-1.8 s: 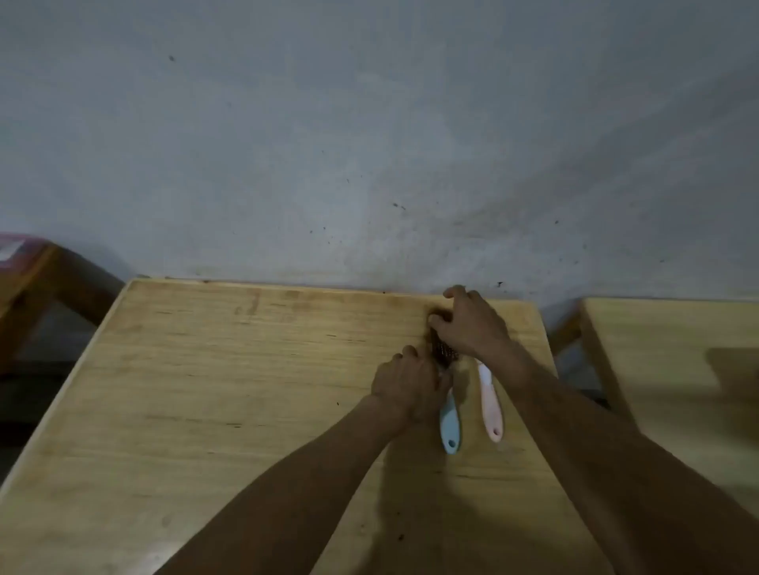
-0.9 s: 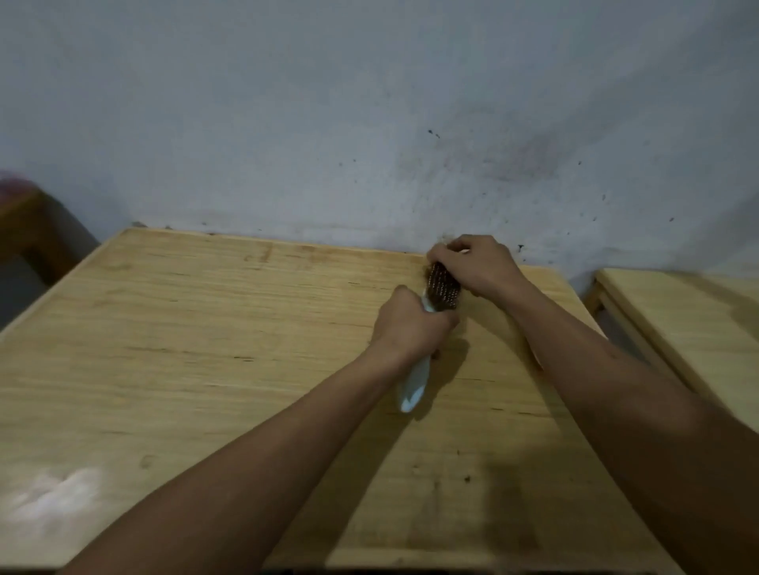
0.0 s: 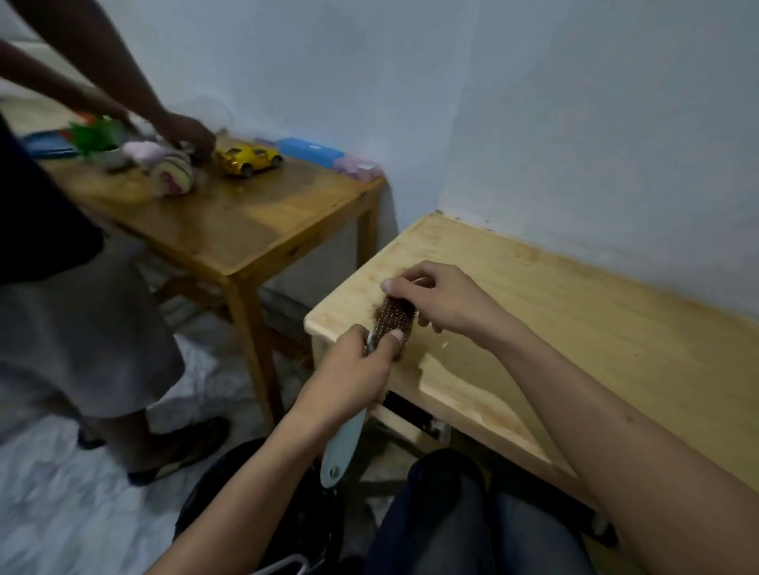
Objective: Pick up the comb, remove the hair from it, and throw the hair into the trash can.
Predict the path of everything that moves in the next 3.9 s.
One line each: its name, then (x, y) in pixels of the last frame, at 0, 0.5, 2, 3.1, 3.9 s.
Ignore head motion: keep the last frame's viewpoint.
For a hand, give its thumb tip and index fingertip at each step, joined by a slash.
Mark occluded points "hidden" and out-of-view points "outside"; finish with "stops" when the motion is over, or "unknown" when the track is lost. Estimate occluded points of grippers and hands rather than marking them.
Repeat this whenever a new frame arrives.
light blue hairbrush: (369, 365) (257, 440) outside outside outside
large tangle of brown hair: (393, 318) (278, 372) (189, 515) (189, 489) (155, 500)
left hand: (398, 326)/(390, 344) (272, 374)/(277, 400) (177, 546)/outside (171, 513)/(183, 544) (128, 521)/(152, 555)
right hand: (383, 279)/(393, 285) (271, 330)/(269, 328) (233, 415)/(239, 431) (220, 457)/(249, 477) (273, 424)/(268, 436)

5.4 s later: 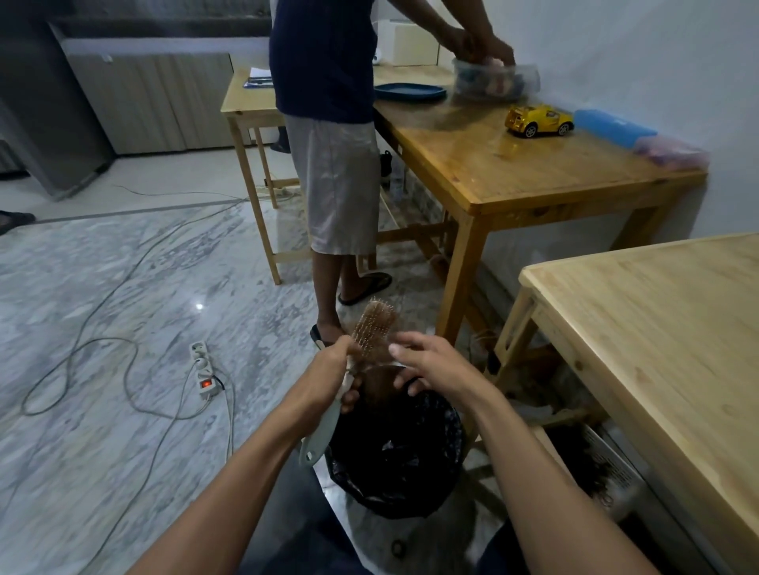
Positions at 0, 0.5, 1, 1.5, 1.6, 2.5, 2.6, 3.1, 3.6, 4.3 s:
light blue hairbrush: (347, 377) (324, 380) (319, 371) (344, 364) (343, 359) (328, 350) (330, 351) (344, 354) (331, 363) (329, 348)
large tangle of brown hair: (378, 344) (354, 340) (350, 339) (375, 337) (376, 341) (391, 393) (395, 392) (386, 403) (403, 406) (377, 395)
left hand: (362, 348)/(356, 366) (323, 332)/(339, 354) (316, 324)/(330, 348) (353, 314)/(357, 351) (350, 308)/(358, 345) (333, 300)/(343, 326) (335, 303)/(343, 331) (353, 304)/(355, 341) (347, 338)/(343, 350) (338, 327)/(336, 332)
right hand: (389, 348)/(385, 342) (407, 346)/(405, 358) (383, 350)/(398, 371) (384, 330)/(386, 327) (379, 340)/(375, 347) (395, 354)/(400, 373) (393, 354)/(396, 373) (385, 347)/(385, 369) (397, 352)/(410, 344) (394, 361)/(396, 371)

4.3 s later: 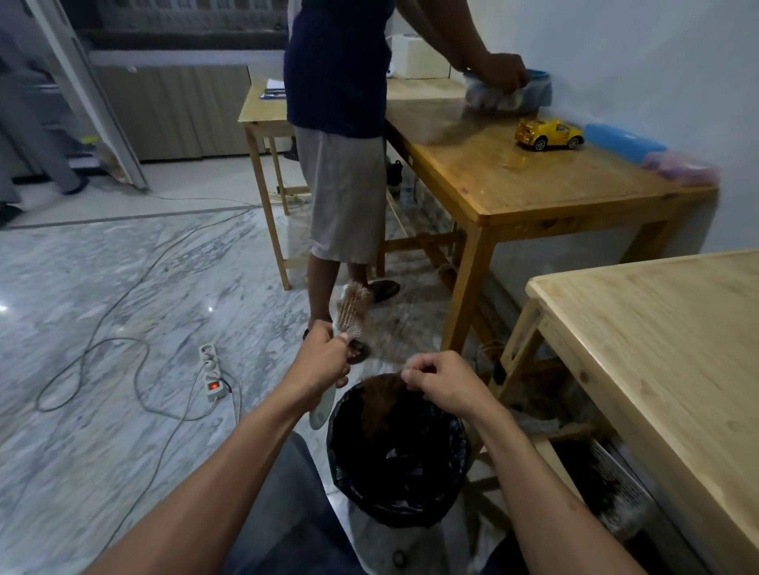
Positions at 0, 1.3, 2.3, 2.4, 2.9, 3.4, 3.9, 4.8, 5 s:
light blue hairbrush: (337, 353) (360, 351) (352, 345) (341, 348) (328, 349) (356, 345) (352, 332) (336, 332) (359, 347)
large tangle of brown hair: (382, 401) (397, 329) (393, 321) (385, 323) (353, 316) (392, 322) (388, 305) (361, 297) (392, 315)
left hand: (345, 333)/(344, 337) (370, 335)/(368, 341) (362, 331)/(363, 336) (352, 332)/(353, 337) (336, 332)/(339, 336) (365, 328)/(369, 336) (362, 315)/(365, 321) (345, 314)/(346, 319) (372, 328)/(372, 340)
right hand: (400, 368)/(402, 378) (404, 344)/(404, 333) (396, 341)/(389, 359) (398, 341)/(393, 362) (402, 385)/(401, 386) (403, 331)/(402, 328) (404, 350)/(413, 322) (394, 377)/(394, 351) (396, 338)/(395, 329)

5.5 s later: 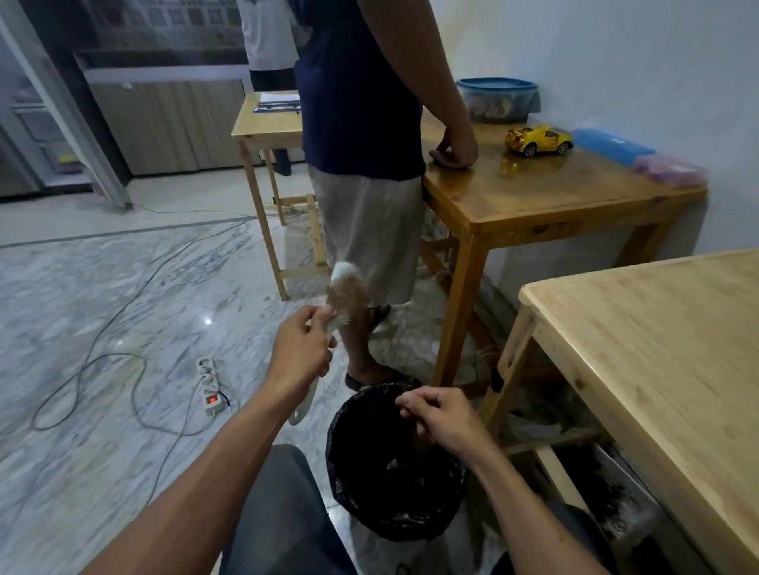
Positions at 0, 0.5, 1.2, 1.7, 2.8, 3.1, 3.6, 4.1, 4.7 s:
light blue hairbrush: (324, 340) (357, 363) (334, 354) (333, 372) (354, 355) (332, 352) (354, 351) (338, 352) (340, 342)
large tangle of brown hair: (349, 299) (392, 334) (371, 336) (376, 344) (389, 390) (402, 426) hidden hidden hidden
left hand: (324, 302)/(335, 315) (376, 346)/(373, 355) (345, 332)/(347, 338) (342, 363)/(345, 370) (360, 343)/(359, 348) (339, 341)/(339, 344) (360, 341)/(359, 345) (342, 341)/(339, 340) (346, 332)/(339, 342)
right hand: (405, 393)/(397, 400) (405, 341)/(406, 341) (406, 359)/(403, 366) (396, 358)/(390, 379) (408, 334)/(404, 349) (403, 365)/(397, 371) (394, 316)/(393, 320) (409, 357)/(405, 368) (389, 380)/(405, 395)

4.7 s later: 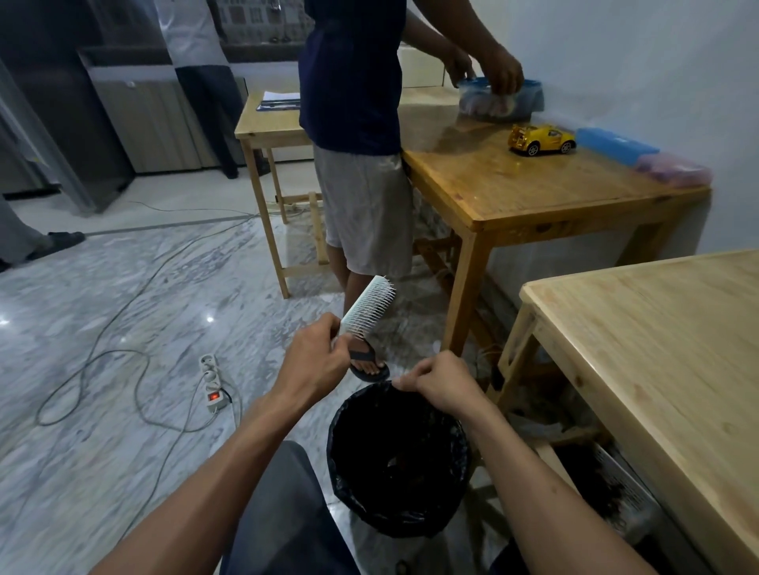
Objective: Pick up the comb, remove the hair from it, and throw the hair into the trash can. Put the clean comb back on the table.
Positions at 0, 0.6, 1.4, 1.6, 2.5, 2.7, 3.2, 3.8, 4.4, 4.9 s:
light blue hairbrush: (342, 339) (383, 337) (428, 307) (423, 314) (373, 308) (371, 306) (382, 319) (465, 273) outside outside
left hand: (348, 329)/(341, 338) (382, 355)/(381, 355) (372, 402)/(379, 353) (386, 394)/(403, 353) (350, 322)/(355, 341) (347, 320)/(351, 339) (352, 321)/(346, 356) (445, 316)/(444, 304) outside outside
right hand: (390, 377)/(406, 392) (413, 303)/(415, 300) (429, 289)/(427, 288) (426, 296)/(421, 300) (399, 383)/(393, 372) (385, 361)/(382, 359) (381, 326)/(385, 321) (493, 241)/(494, 247) outside outside

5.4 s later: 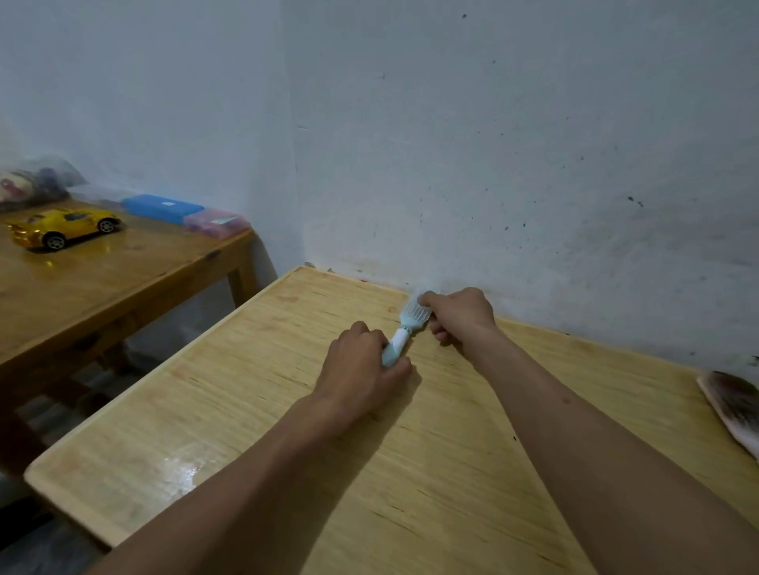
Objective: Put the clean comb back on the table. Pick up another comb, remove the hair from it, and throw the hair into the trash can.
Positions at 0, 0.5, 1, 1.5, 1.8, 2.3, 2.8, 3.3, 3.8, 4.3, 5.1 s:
pink hairbrush: (750, 436) (750, 436) (750, 436) (738, 437) (574, 394) (202, 457) outside outside outside outside outside
small tuft of brown hair: (736, 397) (736, 397) (736, 397) (731, 396) (585, 335) (262, 349) outside outside outside outside outside
left hand: (406, 354)/(387, 350) (525, 398)/(484, 372) outside/(729, 504) outside/(743, 466) (632, 429)/(596, 416) (210, 439)/(218, 462) outside outside outside outside outside
right hand: (424, 300)/(428, 316) (522, 307)/(532, 319) (727, 361)/outside (706, 391)/(735, 393) (563, 347)/(605, 306) (258, 318)/(280, 337) outside outside outside outside outside

